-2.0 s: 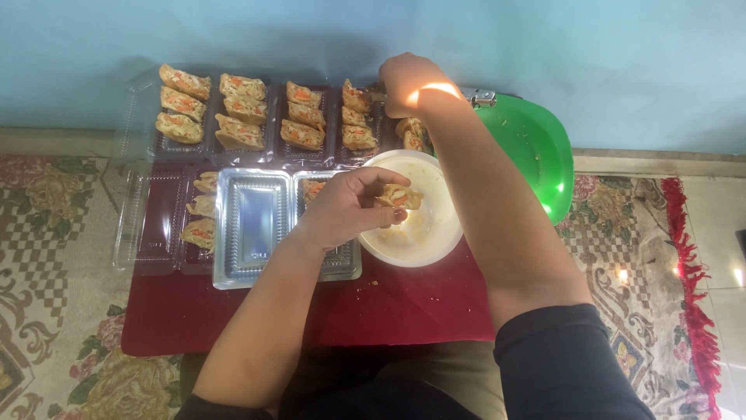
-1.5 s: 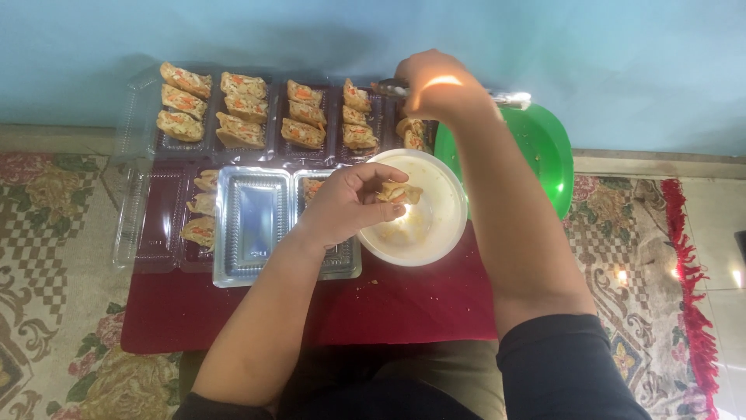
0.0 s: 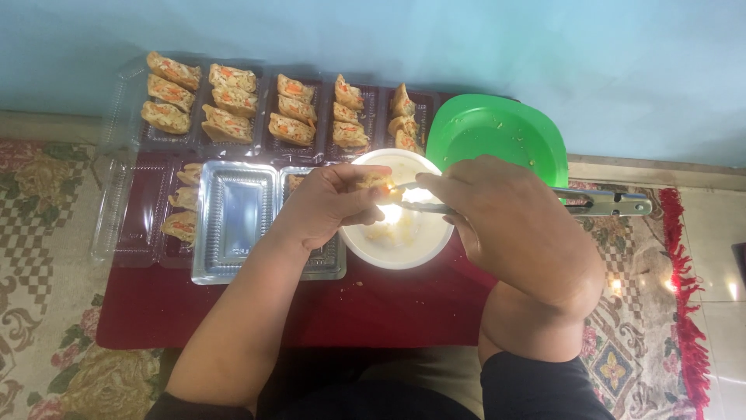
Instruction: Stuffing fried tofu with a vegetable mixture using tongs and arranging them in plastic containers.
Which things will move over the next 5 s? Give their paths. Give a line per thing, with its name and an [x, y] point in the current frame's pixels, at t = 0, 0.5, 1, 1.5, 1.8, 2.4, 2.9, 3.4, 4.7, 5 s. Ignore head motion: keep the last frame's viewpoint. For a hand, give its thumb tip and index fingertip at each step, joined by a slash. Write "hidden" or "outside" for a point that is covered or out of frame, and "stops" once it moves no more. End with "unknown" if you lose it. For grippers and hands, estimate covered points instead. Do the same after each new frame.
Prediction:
left hand: [377, 193]/[385, 176] [377, 211]/[389, 172] [377, 213]/[390, 173] [375, 215]/[389, 173] [369, 197]/[382, 171] [370, 203]/[383, 170] [369, 206]/[382, 169] [374, 210]/[388, 171] [371, 194]/[380, 177] [371, 192]/[383, 175]
right hand: [456, 217]/[425, 181] [457, 214]/[425, 190] [449, 201]/[425, 169] [451, 208]/[423, 160] [464, 213]/[430, 171] [466, 215]/[435, 166] [460, 228]/[427, 192] [460, 218]/[425, 178] [466, 226]/[433, 180] [469, 226]/[437, 180]

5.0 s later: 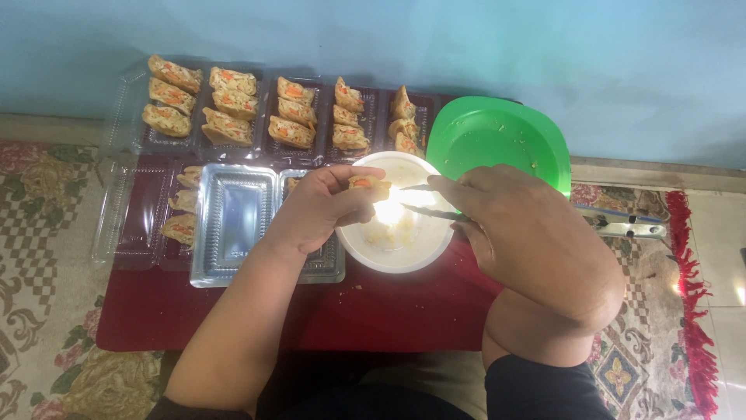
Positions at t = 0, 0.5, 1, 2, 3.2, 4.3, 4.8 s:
metal tongs: [533, 212] [518, 215] [516, 213] [536, 209] [529, 207] [526, 213] [525, 203]
left hand: [371, 196]/[383, 179] [367, 186]/[377, 183] [363, 174]/[378, 179] [357, 190]/[370, 164] [363, 200]/[372, 161] [363, 180]/[369, 161] [370, 197]/[372, 161]
right hand: [469, 229]/[436, 184] [450, 233]/[418, 193] [449, 228]/[420, 195] [481, 214]/[446, 172] [470, 210]/[440, 171] [456, 219]/[435, 177] [464, 210]/[431, 174]

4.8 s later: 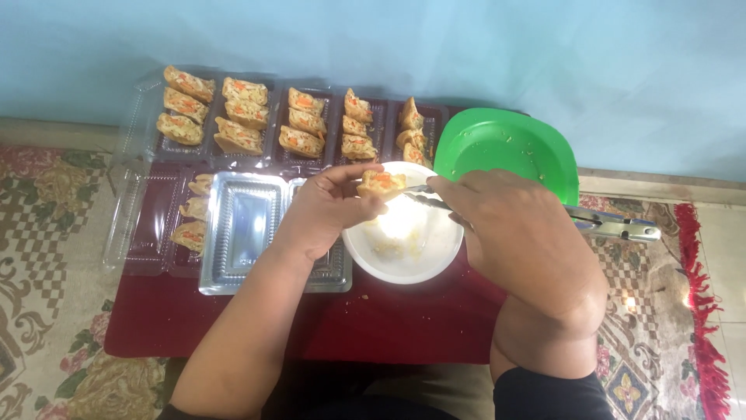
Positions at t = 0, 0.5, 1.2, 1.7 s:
metal tongs: [529, 212] [520, 202] [508, 215] [452, 210]
right hand: [468, 219]/[436, 183] [456, 211]/[420, 174] [438, 230]/[416, 199] [408, 213]/[407, 214]

